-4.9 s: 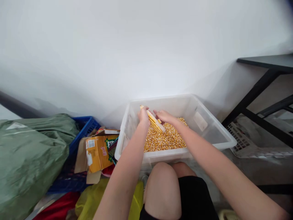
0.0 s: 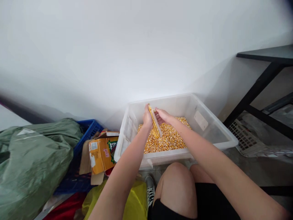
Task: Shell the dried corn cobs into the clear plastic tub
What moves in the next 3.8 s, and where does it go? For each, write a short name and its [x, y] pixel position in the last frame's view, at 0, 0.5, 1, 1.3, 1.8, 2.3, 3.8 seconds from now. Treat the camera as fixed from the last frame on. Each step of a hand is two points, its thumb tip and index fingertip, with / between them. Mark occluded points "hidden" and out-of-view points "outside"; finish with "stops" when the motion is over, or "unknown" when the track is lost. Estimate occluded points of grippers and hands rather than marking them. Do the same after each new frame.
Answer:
dried yellow corn cob: [155, 121] [154, 122] [155, 123] [154, 123] [154, 122] [151, 119] [146, 117]
right hand: [154, 107]/[152, 117] [152, 108]/[151, 117] [151, 106]/[151, 117] [152, 110]/[153, 118] [152, 111]/[152, 118] [148, 113]/[148, 118] [147, 115]/[149, 122]

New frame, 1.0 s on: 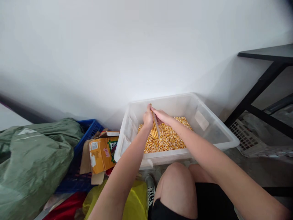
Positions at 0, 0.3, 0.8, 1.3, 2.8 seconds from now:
dried yellow corn cob: [155, 123] [154, 123] [154, 122] [152, 119] [146, 116]
right hand: [151, 106]/[151, 117] [152, 110]/[153, 118] [152, 111]/[152, 118] [148, 113]/[148, 118] [147, 115]/[149, 122]

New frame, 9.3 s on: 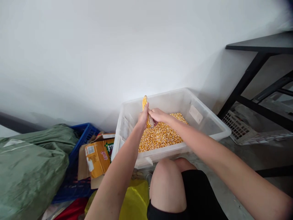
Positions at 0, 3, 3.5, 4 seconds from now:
dried yellow corn cob: [148, 114] [153, 112] [155, 114] [155, 113]
right hand: [144, 108]/[149, 118] [152, 98]/[153, 105] [155, 98]/[156, 106] [158, 94]/[154, 103]

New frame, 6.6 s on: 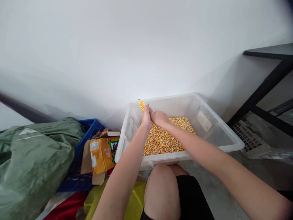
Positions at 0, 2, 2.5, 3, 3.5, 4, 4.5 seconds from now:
dried yellow corn cob: [147, 114] [152, 115] [156, 119] [154, 121] [155, 121] [150, 120] [153, 121]
right hand: [147, 110]/[152, 120] [149, 105]/[152, 116] [152, 105]/[152, 114] unknown

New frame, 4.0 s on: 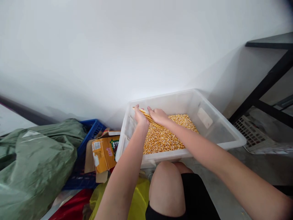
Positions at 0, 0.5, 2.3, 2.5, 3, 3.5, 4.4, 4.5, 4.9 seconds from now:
dried yellow corn cob: [149, 118] [153, 119] [163, 111] [164, 112] [165, 112] [161, 112] [163, 112] [162, 111] [166, 112]
left hand: [138, 105]/[141, 109] [142, 104]/[145, 109] [166, 117]/[160, 107] [166, 121]/[164, 110] [171, 119]/[169, 112] [166, 118]/[161, 113] [172, 116]/[164, 111] [169, 117]/[162, 112] [170, 120]/[166, 114]
right hand: [149, 106]/[151, 117] [152, 109]/[152, 117] [170, 96]/[162, 103] [171, 96]/[164, 102] [170, 94]/[164, 101] [166, 95]/[161, 103] [167, 97]/[164, 103] [169, 96]/[165, 103] [173, 91]/[166, 99]

